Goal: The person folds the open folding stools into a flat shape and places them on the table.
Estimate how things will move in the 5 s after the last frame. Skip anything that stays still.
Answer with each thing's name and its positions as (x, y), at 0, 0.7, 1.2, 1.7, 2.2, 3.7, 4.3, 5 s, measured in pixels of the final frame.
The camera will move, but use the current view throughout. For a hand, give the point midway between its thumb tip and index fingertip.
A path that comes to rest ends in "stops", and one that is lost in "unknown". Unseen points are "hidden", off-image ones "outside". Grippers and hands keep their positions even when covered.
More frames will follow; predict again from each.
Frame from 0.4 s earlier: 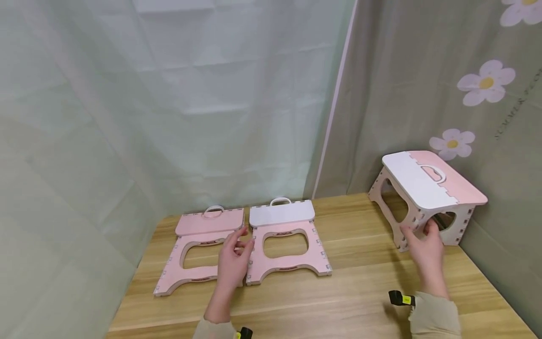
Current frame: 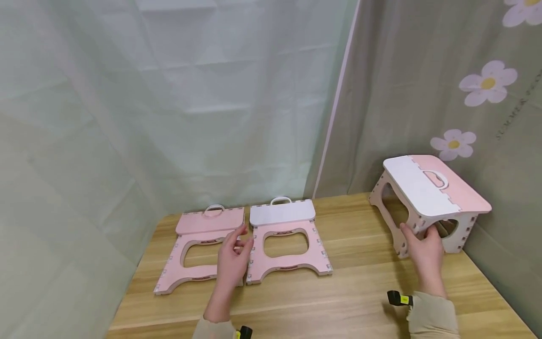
pink and white folding stool: (427, 203) (419, 207) (405, 207) (406, 208) (403, 209) (398, 213) (396, 215) (388, 218)
left hand: (240, 233) (242, 234) (245, 234) (247, 235) (258, 237) (318, 240) (335, 248) (347, 253)
right hand: (406, 224) (397, 231) (399, 232) (412, 232) (416, 233) (412, 236) (410, 239) (403, 242)

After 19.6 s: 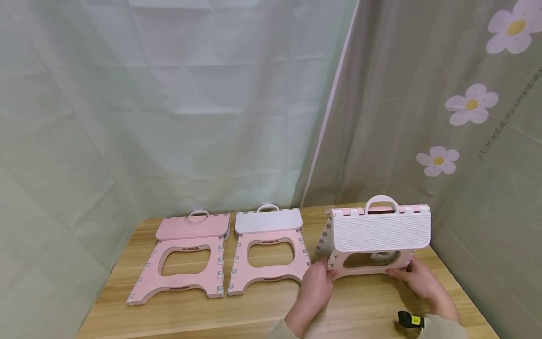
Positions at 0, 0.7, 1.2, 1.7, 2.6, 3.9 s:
pink and white folding stool: (375, 238) (376, 239) (376, 239) (377, 239) (379, 240) (354, 236)
left hand: (326, 271) (327, 271) (326, 268) (318, 255) (323, 261) (326, 260)
right hand: (381, 266) (380, 267) (382, 263) (383, 260) (387, 257) (391, 252)

